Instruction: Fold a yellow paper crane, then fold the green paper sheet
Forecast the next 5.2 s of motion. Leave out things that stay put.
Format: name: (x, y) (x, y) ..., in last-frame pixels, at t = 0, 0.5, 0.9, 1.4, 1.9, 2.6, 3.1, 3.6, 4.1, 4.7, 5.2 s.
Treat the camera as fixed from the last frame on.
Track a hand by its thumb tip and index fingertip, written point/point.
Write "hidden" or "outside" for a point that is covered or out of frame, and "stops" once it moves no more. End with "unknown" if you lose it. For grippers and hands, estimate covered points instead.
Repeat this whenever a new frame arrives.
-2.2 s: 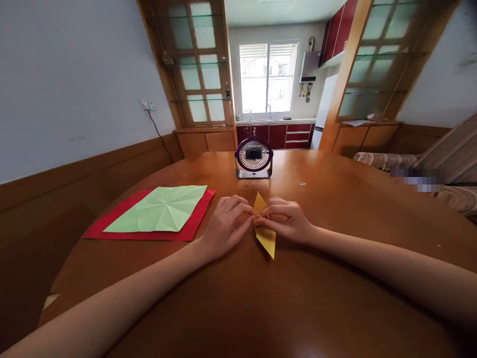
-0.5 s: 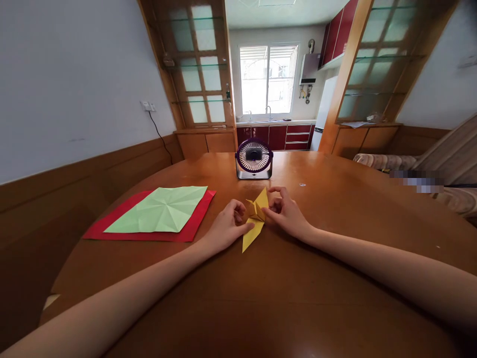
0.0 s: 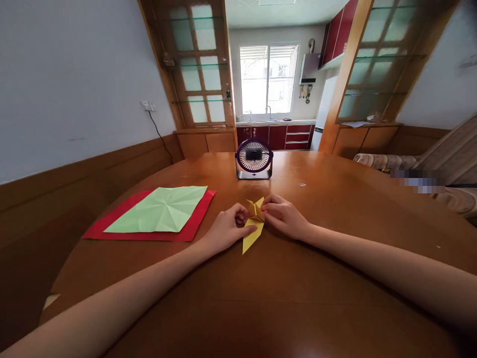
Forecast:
yellow paper crane: (255, 219) (253, 208) (254, 208) (256, 212) (258, 215) (253, 212) (254, 214) (259, 219) (260, 224) (262, 221) (262, 211)
left hand: (256, 227)/(249, 220) (249, 210)/(243, 204) (255, 221)/(250, 206) (255, 223)/(250, 213) (255, 221)/(251, 224) (251, 212)/(248, 216) (245, 215)/(252, 211) (254, 214)/(254, 216) (259, 226)/(257, 228) (256, 221)/(258, 226) (248, 211)/(253, 215)
right hand: (264, 213)/(259, 216) (264, 209)/(276, 179) (261, 212)/(261, 209) (259, 221)/(264, 215) (267, 217)/(262, 214) (266, 208)/(260, 203) (262, 218)/(254, 214) (261, 217)/(263, 225) (262, 226)/(262, 237) (267, 223)/(264, 226) (271, 210)/(272, 220)

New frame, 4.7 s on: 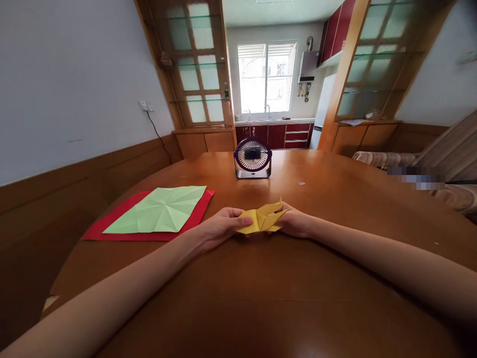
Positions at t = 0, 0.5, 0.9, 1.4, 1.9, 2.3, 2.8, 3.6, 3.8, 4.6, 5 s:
yellow paper crane: (260, 220) (260, 210) (259, 200) (260, 197) (261, 201) (259, 205) (252, 210) (255, 204) stops
left hand: (254, 221)/(256, 225) (246, 211)/(252, 215) (235, 195)/(232, 205) (231, 192)/(225, 202) (234, 194)/(228, 206) (237, 200)/(228, 213) (239, 202)/(236, 203) (249, 216)/(249, 202) (250, 223)/(253, 213) (240, 215)/(242, 218) (238, 213)/(240, 216)
right hand: (265, 222)/(263, 225) (269, 209)/(270, 219) (275, 200)/(282, 207) (286, 191)/(294, 202) (287, 193)/(296, 202) (283, 192)/(298, 205) (274, 199)/(283, 205) (269, 215)/(258, 210) (269, 213)/(261, 209) (268, 210)/(265, 208) (268, 209)/(266, 209)

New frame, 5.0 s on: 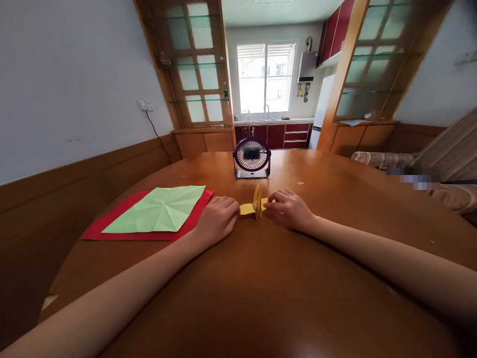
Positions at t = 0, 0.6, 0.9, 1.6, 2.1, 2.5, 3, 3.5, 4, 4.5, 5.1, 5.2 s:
yellow paper crane: (256, 205) (254, 208) (256, 208) (256, 210) (256, 210) (252, 212) (256, 218) (256, 216) (255, 212) stops
left hand: (236, 212)/(239, 215) (253, 222)/(249, 215) (249, 219)/(249, 216) (252, 224)/(252, 215) (249, 223)/(251, 218) (248, 227)/(247, 215) (248, 222)/(252, 212) (248, 223)/(254, 213) (249, 223)/(248, 209) (251, 223)/(243, 208) (253, 223)/(250, 207) (252, 220)/(249, 208)
right hand: (267, 208)/(265, 208) (266, 211)/(260, 211) (264, 214)/(260, 214) (257, 232)/(256, 217) (258, 224)/(258, 215) (258, 225)/(258, 221) (258, 229)/(254, 201) (259, 227)/(255, 206) (261, 222)/(261, 213) (259, 223)/(260, 216) (260, 226)/(256, 207) (260, 226)/(256, 206)

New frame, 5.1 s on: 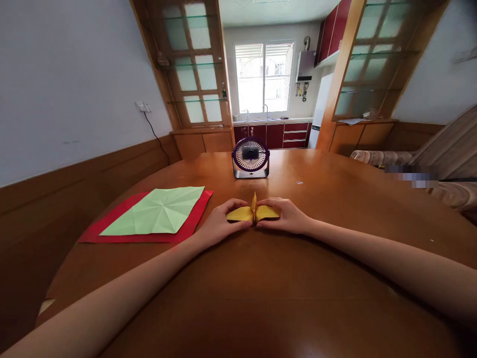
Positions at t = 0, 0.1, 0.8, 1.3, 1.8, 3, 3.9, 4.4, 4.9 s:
left hand: (251, 224)/(248, 208) (251, 221)/(248, 208) (242, 211)/(241, 208) (241, 216)/(242, 212) (240, 219)/(253, 217) (239, 218)/(238, 219) (235, 217)/(230, 216) (232, 221)/(227, 221) (231, 223)/(227, 222)
right hand: (259, 227)/(255, 208) (259, 227)/(255, 206) (262, 216)/(261, 213) (265, 209)/(265, 214) (266, 217)/(255, 215) (273, 213)/(268, 209) (278, 210)/(276, 207) (279, 209)/(279, 205) (281, 211)/(280, 207)

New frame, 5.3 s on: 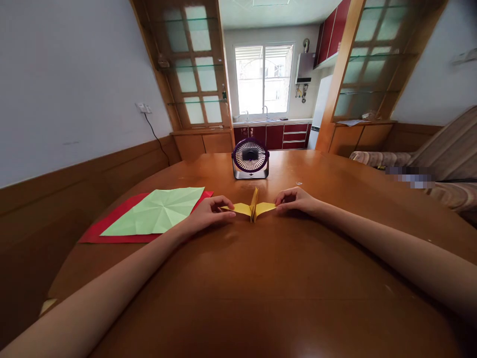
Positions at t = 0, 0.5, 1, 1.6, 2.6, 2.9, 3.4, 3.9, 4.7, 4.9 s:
yellow paper crane: (253, 208) (253, 208) (252, 207) (250, 207) (250, 207) (252, 207) (255, 208) (259, 203) (330, 186) (330, 187)
left hand: (235, 215)/(232, 210) (231, 200)/(231, 198) (231, 200)/(232, 199) (242, 222)/(250, 218) (238, 217)/(242, 216) (231, 211)/(234, 213) (238, 217)/(239, 217) (241, 225)/(250, 219) stops
right hand: (278, 210)/(278, 207) (274, 202)/(270, 197) (273, 203)/(269, 197) (266, 222)/(254, 217) (267, 218)/(259, 214) (270, 211)/(266, 213) (259, 213)/(266, 215) (266, 202)/(271, 210) (334, 186)/(336, 194) (335, 187)/(338, 195)

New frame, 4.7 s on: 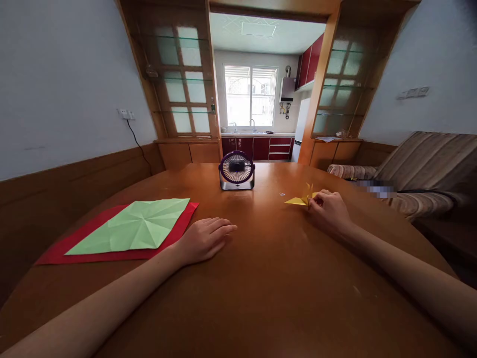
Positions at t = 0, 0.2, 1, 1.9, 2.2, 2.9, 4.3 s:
creased green paper sheet: (138, 224) (138, 224) (138, 224) (138, 224) (138, 224) (138, 224) (193, 217)
left hand: (224, 236)/(236, 231) (225, 236)/(236, 230) (226, 236)/(237, 230) (225, 236)/(237, 230) (224, 236)/(236, 230) (184, 196)/(185, 195) (224, 232)/(220, 238)
right hand: (310, 199)/(313, 206) (311, 199)/(314, 206) (311, 199)/(314, 208) (317, 192)/(320, 203) (323, 186)/(325, 197) (249, 220)/(257, 227) (243, 224)/(230, 210)

